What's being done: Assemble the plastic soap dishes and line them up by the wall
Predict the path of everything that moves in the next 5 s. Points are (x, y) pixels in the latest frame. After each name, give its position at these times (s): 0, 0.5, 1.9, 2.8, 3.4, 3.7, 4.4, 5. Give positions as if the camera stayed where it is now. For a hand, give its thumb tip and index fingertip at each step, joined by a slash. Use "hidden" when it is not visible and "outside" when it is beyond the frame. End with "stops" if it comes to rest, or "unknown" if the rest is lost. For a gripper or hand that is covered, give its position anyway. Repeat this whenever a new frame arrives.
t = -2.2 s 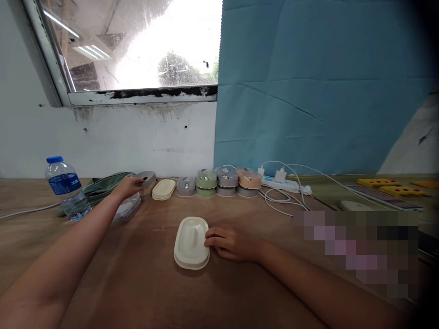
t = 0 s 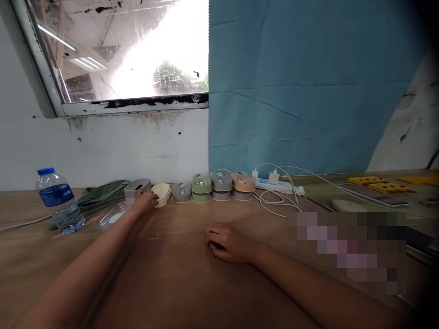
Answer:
clear soap dish lid: (181, 188) (182, 188) (181, 230) (161, 223) (149, 198) (106, 197) (115, 213) (119, 212)
grey slotted soap dish insert: (181, 193) (183, 194) (184, 243) (187, 244) stops
cream soap dish base: hidden hidden (183, 265) (187, 241) stops
left hand: (157, 202)/(159, 201) (181, 208)/(186, 193) (181, 256)/(182, 244) (160, 234)/(165, 231) (147, 219)/(153, 215) (107, 215)/(112, 210) (107, 230)/(112, 226) (110, 229)/(117, 223)
right hand: (215, 246)/(209, 248) (215, 246)/(209, 248) (213, 248)/(199, 246) stops

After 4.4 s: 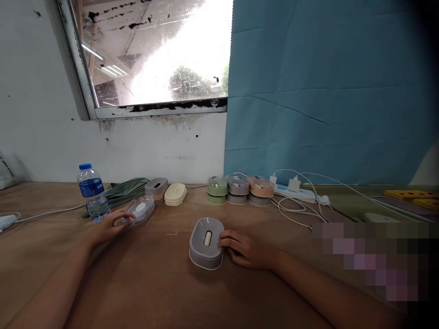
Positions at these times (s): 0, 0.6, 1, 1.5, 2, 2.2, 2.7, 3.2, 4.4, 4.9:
grey slotted soap dish insert: (206, 242) (206, 242) (206, 242) (205, 238) (204, 234) (204, 234) (189, 220) (165, 215) stops
cream soap dish base: (207, 238) (207, 238) (207, 238) (207, 238) (210, 254) (210, 255) (206, 248) (206, 247) (207, 245) (189, 193)
left hand: (132, 222)/(135, 219) (135, 222)/(140, 217) (142, 217)/(142, 202) (208, 269)/(216, 251) (205, 259)/(209, 240) (204, 259)/(208, 240) (190, 238)/(194, 225) (159, 229)/(169, 219) (202, 267)/(209, 260) (183, 207)/(185, 207)

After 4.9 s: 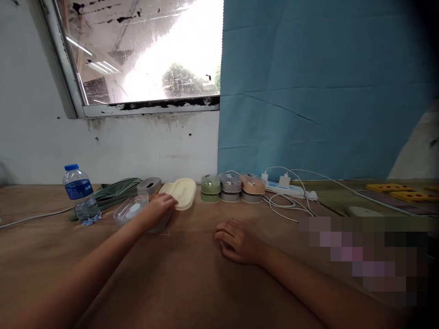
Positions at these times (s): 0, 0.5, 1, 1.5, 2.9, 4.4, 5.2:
cream soap dish base: (182, 193) (171, 190) stops
clear soap dish lid: (210, 180) (210, 180) (210, 180) (206, 184) (190, 226) (129, 206) (129, 206)
green slotted soap dish insert: (210, 186) (210, 186) (210, 186) (206, 190) (210, 251) (210, 241) (202, 226)
cream soap dish base: hidden hidden hidden hidden (212, 248) (210, 238) (207, 245)
left hand: (176, 207)/(178, 207) (165, 195)/(166, 197) (205, 194)/(205, 178) (209, 199)/(204, 182) (183, 235)/(191, 231) (211, 269)/(220, 252) (200, 240)/(203, 231)
right hand: (223, 243)/(217, 242) (222, 247)/(220, 249) (223, 245)/(216, 243) (227, 238)/(222, 233) (228, 258)/(225, 263) (225, 247)/(221, 248) (226, 244)/(217, 242)

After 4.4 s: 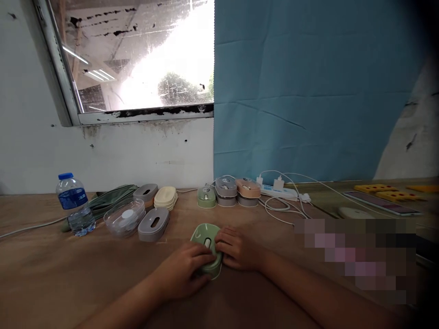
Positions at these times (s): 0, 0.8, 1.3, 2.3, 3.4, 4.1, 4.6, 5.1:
green slotted soap dish insert: (206, 247) (199, 232) (200, 236) (151, 212) (154, 216) stops
cream soap dish base: (207, 244) (204, 251) (208, 262) (203, 248) (204, 247) (204, 247) (204, 247) (198, 209)
left hand: (208, 276)/(217, 258) (197, 247)/(199, 237) (200, 260)/(205, 246) (149, 223)/(153, 216) (150, 230)/(154, 221) (150, 231)/(156, 221) (163, 235)/(166, 218) (198, 223)/(201, 223)

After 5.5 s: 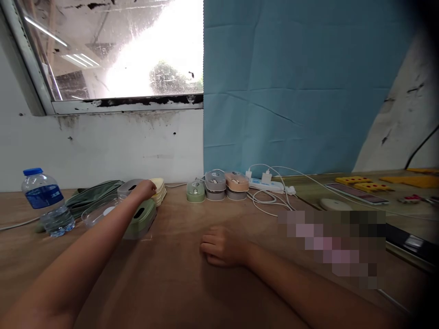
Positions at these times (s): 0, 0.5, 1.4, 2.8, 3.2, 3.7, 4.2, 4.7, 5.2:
clear soap dish lid: (195, 186) (195, 186) (183, 235) (175, 219) (174, 219) (162, 219) stops
green slotted soap dish insert: (195, 193) (195, 193) (183, 244) (194, 260) (194, 260) (194, 257) stops
cream soap dish base: hidden hidden (182, 242) (195, 257) stops
left hand: (155, 192)/(157, 193) (175, 191)/(176, 185) (176, 261)/(169, 232) (170, 240)/(175, 239) (169, 239)/(176, 237) (165, 235)/(171, 228) (139, 234)/(148, 216) (120, 210)/(120, 195) unknown
right hand: (206, 254)/(207, 254) (204, 256)/(206, 254) (209, 245)/(209, 248) (212, 276)/(215, 268) (212, 276)/(215, 268) (210, 271)/(214, 266) stops

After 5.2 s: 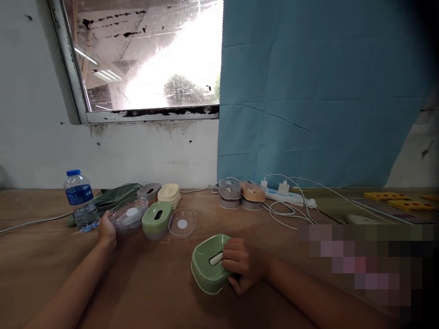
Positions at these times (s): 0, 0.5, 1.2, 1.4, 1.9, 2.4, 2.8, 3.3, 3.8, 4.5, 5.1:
green slotted soap dish insert: (213, 262) (213, 259) (212, 257) (213, 258) (213, 257) (213, 257) (213, 255) (213, 253) (215, 255) (211, 234) (206, 227)
cream soap dish base: (215, 260) (215, 256) (213, 256) (214, 256) (214, 256) (213, 256) (212, 277) (212, 277) (212, 277) (212, 277) (212, 264)
right hand: (229, 279)/(233, 273) (227, 276)/(228, 269) (225, 278)/(215, 260) (226, 278)/(213, 257) (226, 278)/(210, 257) (225, 279)/(213, 259) (223, 276)/(212, 259) (224, 270)/(214, 258) (227, 272)/(216, 259) (228, 259)/(220, 250) (223, 279)/(221, 276)

